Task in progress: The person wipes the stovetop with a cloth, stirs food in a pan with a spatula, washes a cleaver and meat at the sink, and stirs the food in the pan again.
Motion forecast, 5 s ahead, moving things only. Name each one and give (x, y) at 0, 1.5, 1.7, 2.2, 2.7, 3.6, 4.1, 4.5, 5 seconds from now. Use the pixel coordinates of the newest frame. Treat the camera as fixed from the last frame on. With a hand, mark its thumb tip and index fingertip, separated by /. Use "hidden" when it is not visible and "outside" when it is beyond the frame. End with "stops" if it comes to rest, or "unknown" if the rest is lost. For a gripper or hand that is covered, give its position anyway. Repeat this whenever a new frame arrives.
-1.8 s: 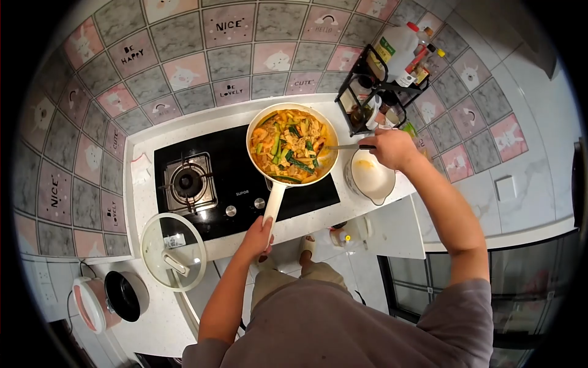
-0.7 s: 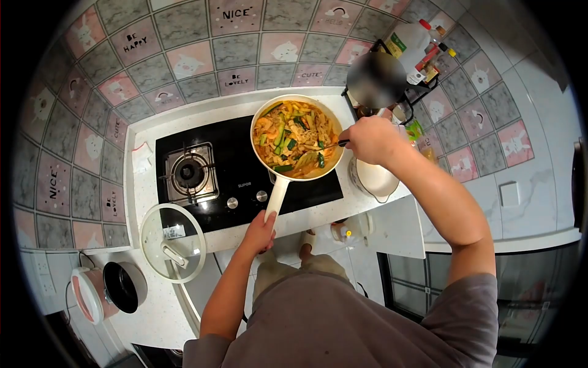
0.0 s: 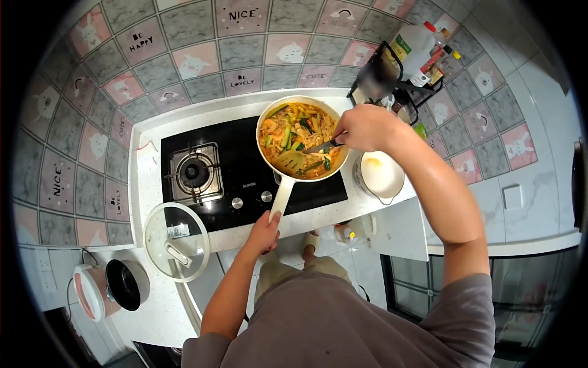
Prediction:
slotted spatula with black handle: (311, 152) (314, 120) (321, 128) (336, 130) (341, 127) (342, 150) (346, 126) (347, 127) (329, 141)
right hand: (345, 139)/(342, 137) (353, 144)/(344, 129) (340, 145)/(335, 132) (352, 153)/(351, 140) (358, 159)/(358, 145) (354, 174)/(353, 162) (358, 160)/(358, 149) (356, 160)/(356, 149) (346, 168)/(342, 157)

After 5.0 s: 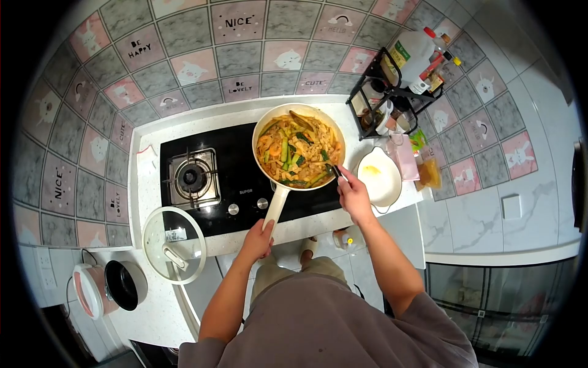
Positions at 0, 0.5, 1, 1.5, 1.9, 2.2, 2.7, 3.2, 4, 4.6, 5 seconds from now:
slotted spatula with black handle: (323, 150) (340, 134) (340, 136) (332, 145) (326, 137) (333, 134) (338, 152) (330, 136) (337, 145) (337, 139) (337, 140)
right hand: (340, 178)/(336, 167) (350, 167)/(349, 156) (349, 168)/(349, 156) (347, 179)/(347, 165) (356, 169)/(347, 152) (364, 169)/(350, 149) (357, 185)/(354, 167) (357, 166)/(350, 149) (359, 174)/(355, 159) stops

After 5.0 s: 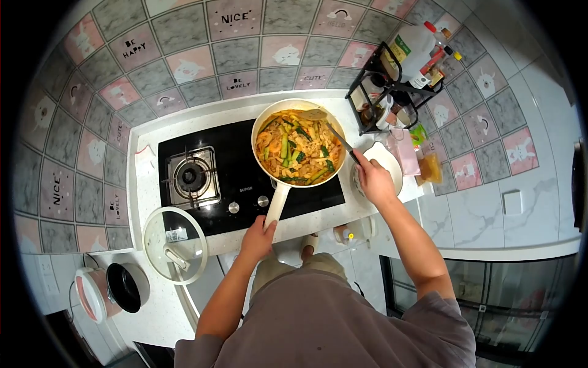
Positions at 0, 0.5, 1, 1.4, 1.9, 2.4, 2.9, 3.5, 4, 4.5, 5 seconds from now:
slotted spatula with black handle: (338, 136) (335, 138) (331, 139) (332, 139) (340, 155) (347, 167) (346, 166) (303, 157) (297, 139) (320, 122) (328, 121)
left hand: (275, 223)/(270, 223) (276, 230)/(266, 203) (278, 231)/(265, 208) (278, 230)/(265, 212) (280, 230)/(270, 220) stops
right hand: (359, 167)/(357, 152) (355, 164)/(354, 150) (349, 165)/(348, 153) (348, 162)/(347, 150) (366, 182)/(363, 168) (383, 178)/(376, 168) (391, 166)/(384, 158) (339, 149)/(340, 147) (328, 134)/(335, 141) (359, 131)/(361, 125) (351, 142)/(348, 128)

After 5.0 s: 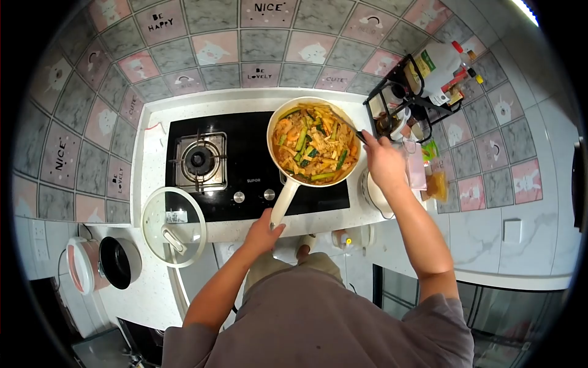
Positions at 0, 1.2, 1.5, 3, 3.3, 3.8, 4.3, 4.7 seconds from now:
slotted spatula with black handle: (347, 124) (363, 139) (344, 159) (370, 145) (351, 154) (330, 155) (320, 142) (321, 140)
right hand: (367, 148)/(366, 134) (377, 179)/(379, 161) (348, 186)/(352, 171) (411, 141)/(403, 134) (386, 147)/(380, 142) (360, 137)/(363, 134) (350, 129)/(356, 131) (352, 137)/(362, 147)

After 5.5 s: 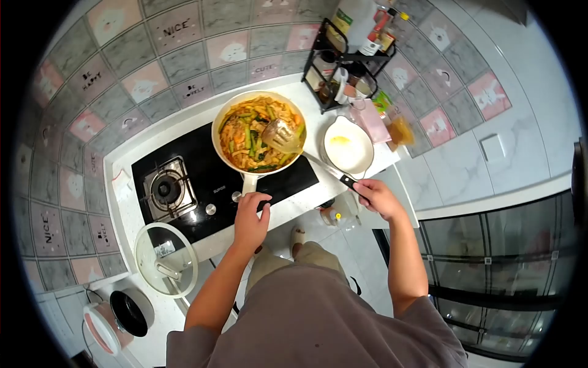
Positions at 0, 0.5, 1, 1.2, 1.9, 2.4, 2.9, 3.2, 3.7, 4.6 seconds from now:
slotted spatula with black handle: (314, 160) (353, 170) (342, 156) stops
glass pan lid with cream rim: (166, 260) (166, 260) (166, 260) (166, 260) (151, 261) (256, 131) (256, 132) (256, 131) (250, 134) (244, 137)
left hand: (267, 207)/(268, 199) (280, 231)/(282, 225) (216, 275)/(211, 271) (191, 296)/(186, 293) (143, 320)/(138, 311) (221, 237)/(214, 226) (239, 209)/(228, 195) (240, 203)/(232, 195) (239, 205)/(235, 197) (228, 217)/(221, 209)
right hand: (353, 187)/(352, 195) (364, 189)/(360, 193) (288, 226)/(276, 210) (176, 280)/(173, 267) (156, 273)/(157, 254) (263, 131)/(278, 121) (266, 131)/(277, 124) (265, 130)/(277, 123) (262, 131)/(274, 122) (274, 159)/(269, 155)

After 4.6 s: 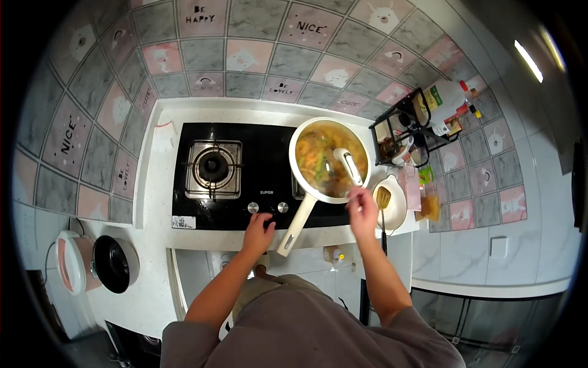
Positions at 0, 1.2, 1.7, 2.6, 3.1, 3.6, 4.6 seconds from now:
left hand: (273, 223)/(269, 213) (172, 340)/(163, 335) outside outside outside outside outside
right hand: (352, 196)/(349, 191) (160, 340)/(147, 329) outside outside outside outside (123, 362)/(117, 361)

